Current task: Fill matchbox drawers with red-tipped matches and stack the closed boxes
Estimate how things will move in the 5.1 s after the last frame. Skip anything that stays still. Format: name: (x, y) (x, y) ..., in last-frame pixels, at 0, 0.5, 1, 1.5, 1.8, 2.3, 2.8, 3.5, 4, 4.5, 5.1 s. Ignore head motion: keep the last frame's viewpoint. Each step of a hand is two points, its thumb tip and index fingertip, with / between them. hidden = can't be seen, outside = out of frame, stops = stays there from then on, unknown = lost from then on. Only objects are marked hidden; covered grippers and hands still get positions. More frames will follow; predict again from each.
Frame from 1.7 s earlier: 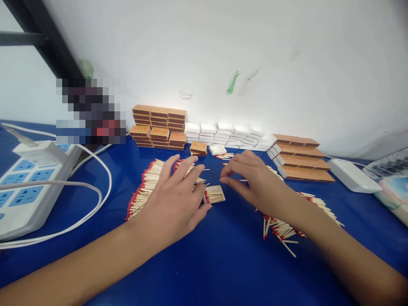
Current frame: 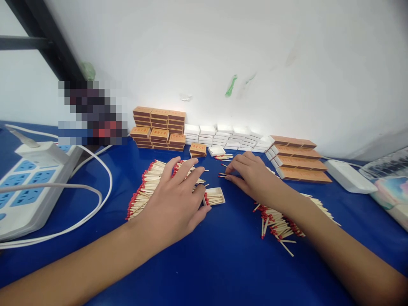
red-tipped match: hidden hidden (227, 166) (226, 163) (226, 164) (226, 164) (211, 187) hidden hidden hidden hidden
red-tipped match: hidden hidden hidden hidden hidden hidden hidden (221, 158) (224, 167) stops
right hand: (226, 175)/(228, 177) (225, 176)/(227, 181) (231, 167)/(231, 169) (231, 163)/(230, 161) (230, 163)/(229, 162) (230, 162)/(228, 164) (219, 183)/(220, 188) (227, 165)/(223, 159) (228, 166)/(231, 169) (229, 169)/(231, 171) (229, 169)/(231, 172)

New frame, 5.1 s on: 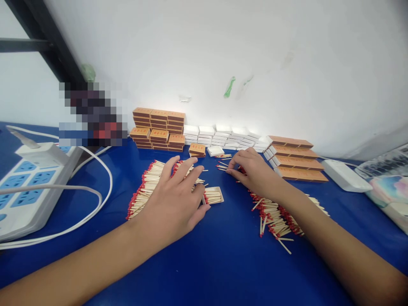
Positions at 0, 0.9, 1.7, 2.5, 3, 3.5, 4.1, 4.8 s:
red-tipped match: (222, 169) (221, 168) (212, 188) hidden hidden hidden hidden hidden
red-tipped match: (223, 165) (223, 165) hidden (221, 166) (212, 186) hidden hidden hidden
right hand: (228, 169)/(230, 172) (225, 167)/(226, 169) (217, 185)/(219, 189) (225, 166)/(227, 169) (217, 183)/(220, 187) (231, 161)/(230, 161) (228, 159)/(226, 157) (228, 164)/(230, 167)

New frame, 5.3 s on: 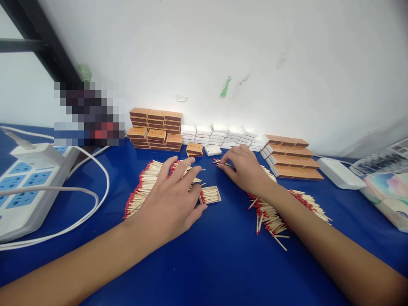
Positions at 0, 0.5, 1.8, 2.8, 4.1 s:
right hand: (220, 164)/(221, 166) (223, 164)/(225, 167) (227, 165)/(229, 167) (219, 166)/(220, 169) (215, 192)/(214, 198)

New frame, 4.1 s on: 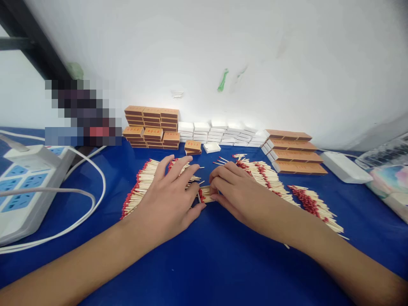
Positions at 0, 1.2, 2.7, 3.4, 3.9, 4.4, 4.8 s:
white drawer filled with matches: (207, 195) (215, 196) (217, 201) (204, 170) (208, 178) (208, 180) (212, 194)
orange matchbox sleeve: (193, 145) (193, 145) (193, 145) (233, 169) (231, 176) (228, 179) (217, 195)
left hand: (204, 199)/(197, 189) (211, 203)/(201, 196) (213, 209)/(209, 198) (200, 178)/(195, 171) (204, 185)/(200, 175) (204, 188)/(205, 174) (212, 212)/(209, 179)
right hand: (213, 190)/(212, 197) (220, 184)/(226, 181) (205, 159)/(202, 143) (232, 176)/(227, 163) (233, 185)/(225, 171) (230, 184)/(222, 171) (223, 199)/(212, 183)

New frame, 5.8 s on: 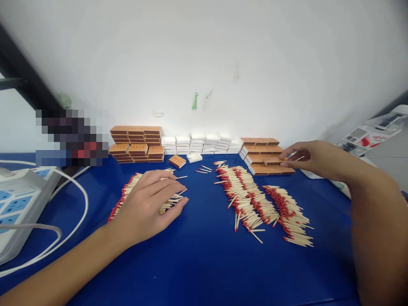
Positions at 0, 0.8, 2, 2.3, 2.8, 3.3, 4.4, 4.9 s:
white drawer filled with matches: (244, 166) (273, 170) (257, 163) (257, 162) (257, 164) (257, 164) hidden (256, 160)
orange matchbox sleeve: (245, 166) (274, 170) (259, 161) (259, 161) (258, 162) (258, 163) hidden (257, 159)
left hand: (183, 196)/(188, 191) (183, 197)/(188, 192) (183, 198)/(188, 194) (184, 199)/(187, 193) (184, 199)/(188, 194) (184, 199)/(188, 194) (182, 198)/(186, 193) (176, 188)/(179, 186)
right hand: (281, 163)/(281, 158) (278, 175)/(280, 168) (262, 172)/(266, 164) (253, 169)/(263, 161) (252, 172)/(261, 163) (252, 172)/(260, 163) (240, 157)/(242, 161) (201, 164)/(199, 167)

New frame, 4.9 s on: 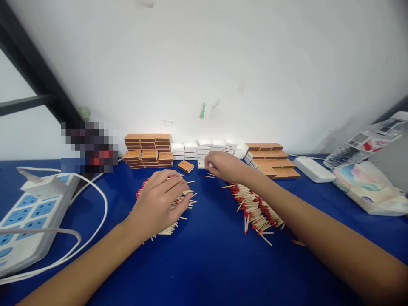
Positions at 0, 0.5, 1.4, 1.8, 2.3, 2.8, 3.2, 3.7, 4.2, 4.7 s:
white matchbox drawer: (203, 163) (209, 204) (209, 210) (205, 212) (206, 212) (206, 212) (203, 212) (203, 214) (208, 215) (205, 209)
red-tipped match: (209, 177) (209, 177) (212, 179) (211, 179) (209, 180) (204, 198) (203, 216) (203, 218) (204, 214) (204, 214)
red-tipped match: (214, 172) (214, 172) (214, 172) (214, 172) (214, 172) (214, 172) (214, 172) (214, 172) (213, 172) (215, 185)
left hand: (190, 192)/(192, 190) (201, 210)/(202, 195) (205, 214)/(201, 207) (201, 219)/(198, 206) (199, 219)/(196, 207) (199, 219)/(195, 209) (200, 219)/(195, 210) (201, 220)/(194, 212) (202, 223)/(197, 213) (199, 215)/(194, 207)
right hand: (209, 168)/(208, 172) (212, 183)/(215, 183) (220, 180)/(224, 184) (218, 177)/(220, 181) (212, 179)/(214, 182) (207, 195)/(212, 199) (211, 209)/(211, 215) (209, 210)/(211, 218) (215, 172)/(218, 174) (220, 181)/(225, 187)

